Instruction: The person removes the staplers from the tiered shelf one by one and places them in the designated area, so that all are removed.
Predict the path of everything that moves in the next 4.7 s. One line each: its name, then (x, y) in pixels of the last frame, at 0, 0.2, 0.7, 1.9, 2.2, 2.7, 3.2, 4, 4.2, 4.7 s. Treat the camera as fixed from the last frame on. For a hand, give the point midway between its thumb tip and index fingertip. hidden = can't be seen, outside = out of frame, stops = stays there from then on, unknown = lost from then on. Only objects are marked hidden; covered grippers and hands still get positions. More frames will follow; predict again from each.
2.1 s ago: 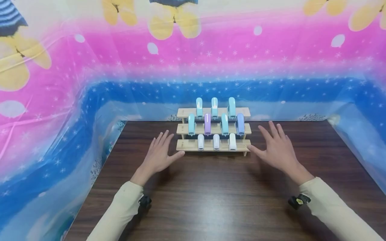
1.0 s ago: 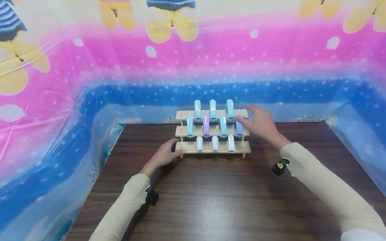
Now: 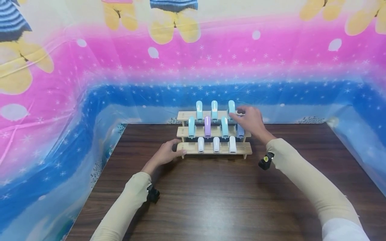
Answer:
light teal stapler: (232, 109) (231, 109) (231, 110) (239, 102) (245, 102) (260, 105) (267, 115) (261, 133) (260, 136) (258, 139)
right hand: (226, 112) (226, 112) (225, 114) (231, 107) (238, 106) (252, 108) (259, 117) (255, 133) (254, 136) (252, 139)

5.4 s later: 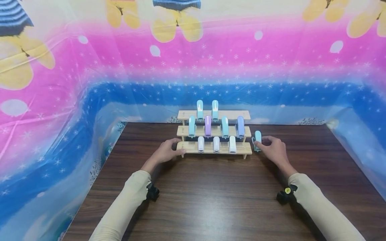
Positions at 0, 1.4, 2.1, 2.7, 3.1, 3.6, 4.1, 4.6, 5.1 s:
light teal stapler: (215, 110) (215, 110) (215, 110) (215, 110) (215, 109) (215, 110) (217, 104) (224, 98) (235, 97)
right hand: (252, 139) (240, 113) (220, 111) (211, 112) (209, 113) (209, 113) (211, 108) (218, 102) (228, 101)

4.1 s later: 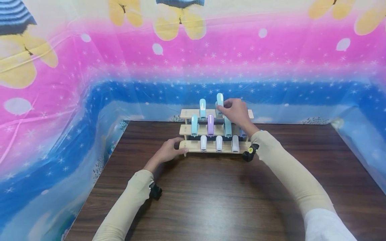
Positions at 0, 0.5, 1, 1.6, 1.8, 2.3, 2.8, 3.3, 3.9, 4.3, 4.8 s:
light teal stapler: (220, 103) (227, 96) (238, 95) (253, 99) (258, 103) (265, 113) (271, 123) (271, 132) (270, 138) stops
right hand: (214, 107) (221, 101) (231, 100) (245, 103) (251, 107) (257, 115) (264, 124) (264, 132) (264, 138) stops

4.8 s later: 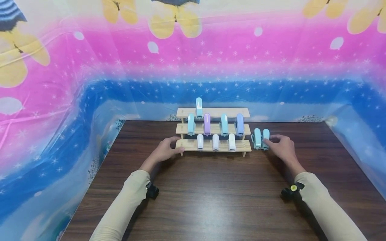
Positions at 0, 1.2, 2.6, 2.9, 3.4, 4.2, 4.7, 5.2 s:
right hand: (260, 137) (256, 119) (215, 107) (209, 105) (201, 108) (194, 111) stops

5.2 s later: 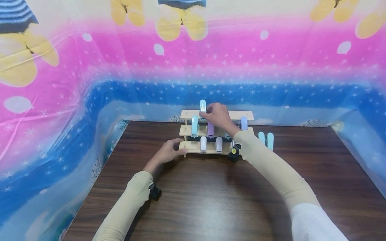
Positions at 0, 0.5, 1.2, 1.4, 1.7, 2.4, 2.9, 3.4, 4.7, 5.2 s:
light teal stapler: (203, 110) (204, 106) (210, 100) (213, 99) (218, 99) (231, 99) (241, 99) (252, 104) (274, 115) (281, 122)
right hand: (198, 114) (200, 111) (205, 105) (208, 105) (212, 104) (224, 103) (234, 104) (244, 108) (265, 118) (273, 124)

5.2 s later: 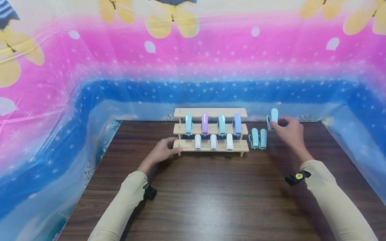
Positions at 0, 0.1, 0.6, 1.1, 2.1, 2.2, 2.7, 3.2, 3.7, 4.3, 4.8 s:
light teal stapler: (273, 118) (274, 121) (274, 129) (273, 135) (272, 138) stops
right hand: (266, 120) (267, 122) (268, 129) (266, 135) (266, 138) (266, 138) (268, 131) (261, 125) (250, 123) (236, 124) (232, 125)

